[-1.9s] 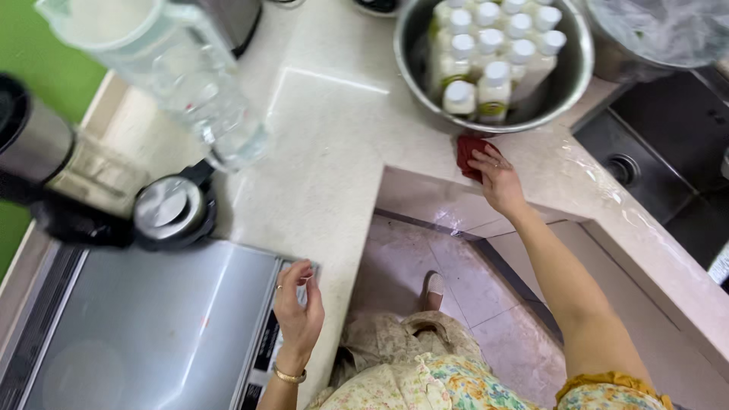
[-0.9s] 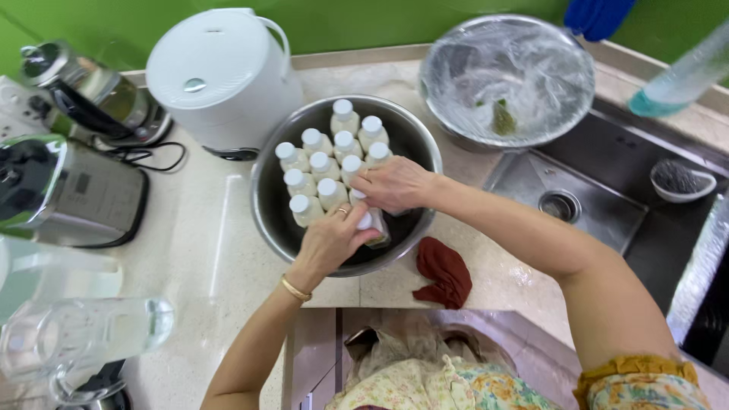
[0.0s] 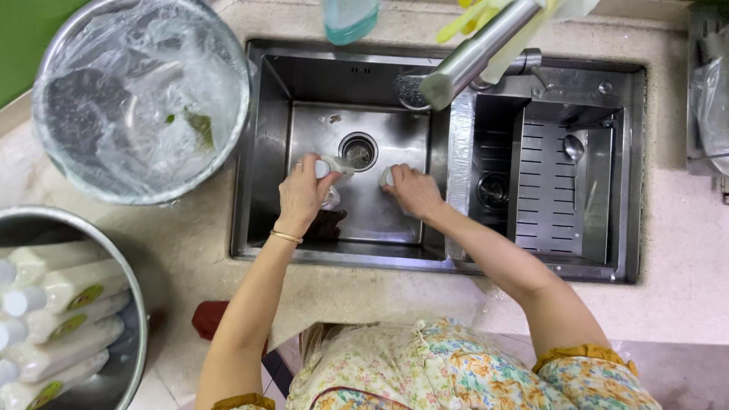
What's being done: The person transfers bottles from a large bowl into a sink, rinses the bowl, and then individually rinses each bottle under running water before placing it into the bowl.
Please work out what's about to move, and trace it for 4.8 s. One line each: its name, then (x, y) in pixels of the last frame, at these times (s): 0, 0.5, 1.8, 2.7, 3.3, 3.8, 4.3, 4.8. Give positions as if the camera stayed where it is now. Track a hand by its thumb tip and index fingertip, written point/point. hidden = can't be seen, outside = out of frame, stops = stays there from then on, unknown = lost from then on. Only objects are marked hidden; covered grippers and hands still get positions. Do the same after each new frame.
pair of white-capped milk bottles: outside outside outside (362, 191) (357, 214) stops
pair of white-capped milk bottles: (65, 251) (65, 251) (42, 247) (406, 145) (402, 147) stops
pair of white-capped milk bottles: hidden hidden (24, 311) (24, 311) (24, 311) (24, 313) (33, 309) (117, 242)
white-capped milk bottle: hidden hidden hidden (127, 254) (127, 254) (139, 253) (112, 283) (336, 143)
left hand: (339, 174)/(319, 159) (338, 172)/(326, 159) (37, 322)/outside (379, 193)/(367, 178) (376, 213)/(374, 184) (34, 286)/outside (31, 274)/outside (128, 218)/(70, 208)
right hand: (385, 190)/(397, 172) (390, 187)/(402, 174) (19, 225)/outside (404, 137)/(414, 120) (363, 142)/(361, 117) (135, 211)/(92, 206) (128, 271)/(119, 249) (342, 131)/(358, 119)

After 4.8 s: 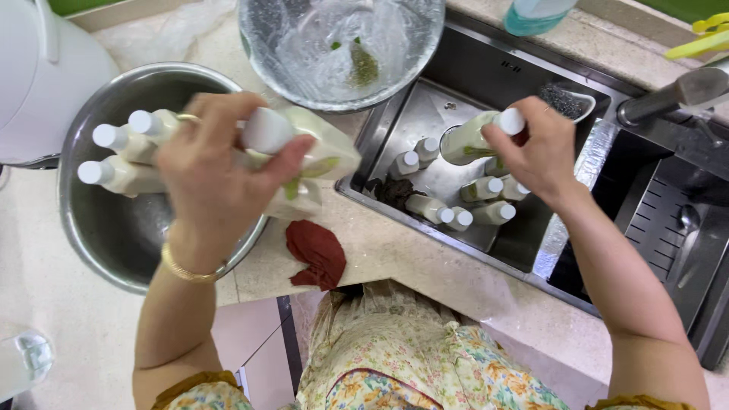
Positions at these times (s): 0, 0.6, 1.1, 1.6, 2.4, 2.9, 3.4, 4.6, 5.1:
pair of white-capped milk bottles: (296, 159) (459, 174) hidden hidden (447, 182) stops
white-capped milk bottle: (478, 137) (489, 161) hidden hidden (492, 167) stops
pair of white-capped milk bottles: (125, 159) (125, 159) (125, 159) (145, 165) (378, 152) (437, 101) (430, 122) stops
white-capped milk bottle: hidden (232, 148) (232, 148) (232, 155) (506, 246) (492, 240) stops
left hand: (307, 140)/(262, 111) (471, 181)/(469, 162) (409, 168)/(405, 135) (145, 141)/(109, 127) (402, 133)/(380, 95) (461, 106)/(455, 87) (397, 161)/(380, 125) (381, 167)/(382, 165) (401, 164)/(401, 151)
right hand: (491, 127)/(511, 121) (491, 169)/(502, 155) (435, 126)/(437, 103) (257, 154)/(250, 128) (505, 256)/(517, 243) (496, 251)/(502, 236) (441, 195)/(436, 176) (632, 168)/(688, 137) (549, 103)/(536, 112)

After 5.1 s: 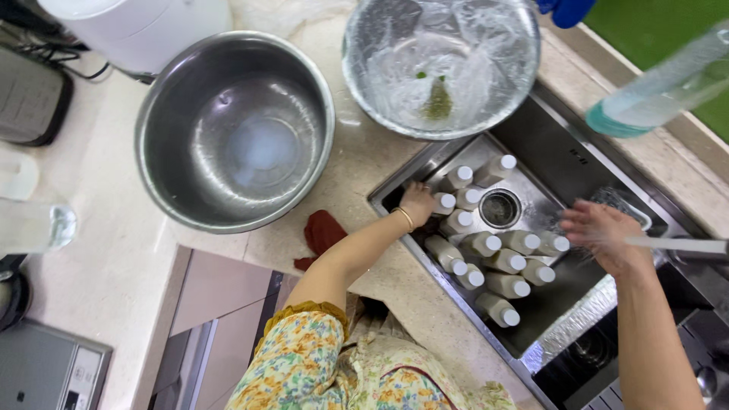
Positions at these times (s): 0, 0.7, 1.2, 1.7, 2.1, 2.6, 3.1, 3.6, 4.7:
large steel bowl: (235, 132) (237, 141) (506, 301) (611, 389) outside (588, 367) (626, 272) (590, 324) (615, 204)
left hand: (429, 205)/(434, 193) (200, 224)/(204, 216) (371, 287)/(380, 280) (572, 262)/(583, 232) (588, 257)/(581, 223) (528, 225)/(513, 227) (502, 187)/(524, 162) (520, 246)/(514, 244) (549, 187)/(547, 181)
right hand: (593, 206)/(577, 209) (558, 195)/(546, 200) (619, 301)/(593, 263) outside outside outside (672, 388)/(727, 383) outside (492, 271)/(523, 241)

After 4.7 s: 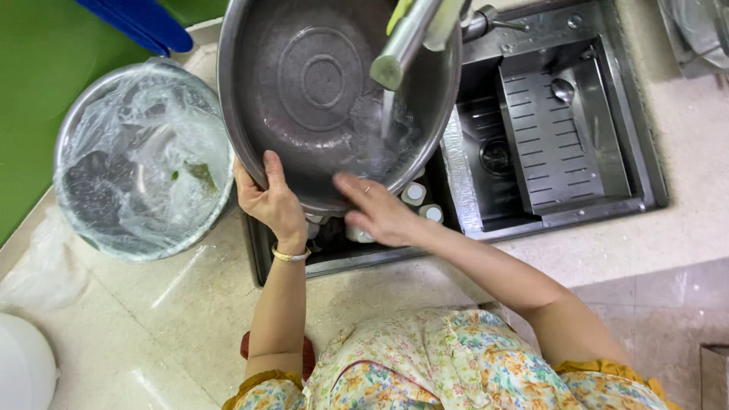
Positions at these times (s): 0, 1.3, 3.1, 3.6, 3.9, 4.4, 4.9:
dark red cloth: (305, 354) (305, 354) (234, 333) outside outside (165, 313) (217, 357)
large steel bowl: (339, 97) (408, 214) (240, 372) stops
left hand: (269, 154)/(267, 151) (319, 300)/(305, 322) (257, 319)/(244, 315) outside outside outside outside
right hand: (348, 220)/(339, 180) (575, 210)/(570, 203) unknown

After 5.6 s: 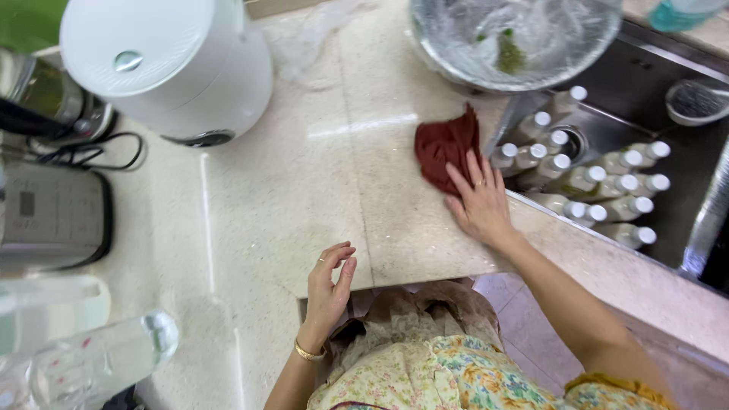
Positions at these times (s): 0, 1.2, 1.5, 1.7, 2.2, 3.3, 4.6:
dark red cloth: (448, 153) (559, 236) (573, 250) (509, 222) (474, 139) (657, 134) (640, 152)
left hand: (351, 261)/(351, 251) (570, 265)/(550, 229) (568, 274)/(575, 232) (487, 254)/(497, 214) (508, 161)/(492, 134) (636, 132)/(645, 128) (652, 137)/(648, 153)
right hand: (447, 196)/(452, 162) (728, 182)/outside (684, 141)/(685, 133) (700, 129)/(701, 125) (652, 68)/(621, 81) (670, 146)/(686, 131) (677, 122)/(625, 121)

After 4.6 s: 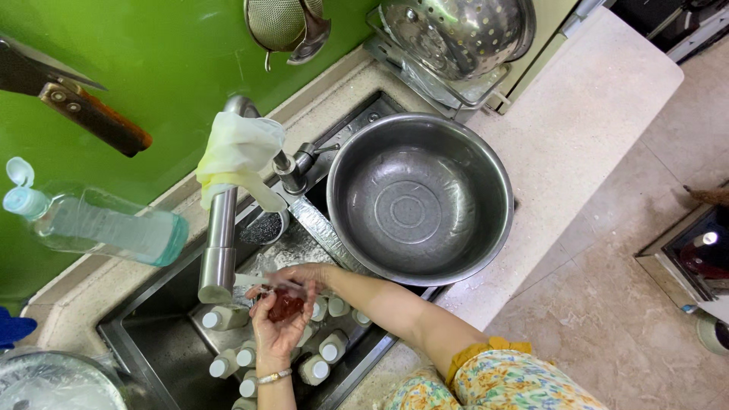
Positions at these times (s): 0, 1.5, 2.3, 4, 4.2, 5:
dark red cloth: (285, 302) (303, 361) hidden outside stops
milk bottle with green label: hidden hidden hidden hidden (287, 286) (295, 299)
left hand: (273, 294)/(292, 286) (322, 354)/(321, 361) (316, 301)/(306, 297) outside (291, 352)/(230, 351) (314, 304)/(293, 299)
right hand: (265, 277)/(258, 298) (254, 371)/(252, 389) (267, 303)/(273, 294) unknown

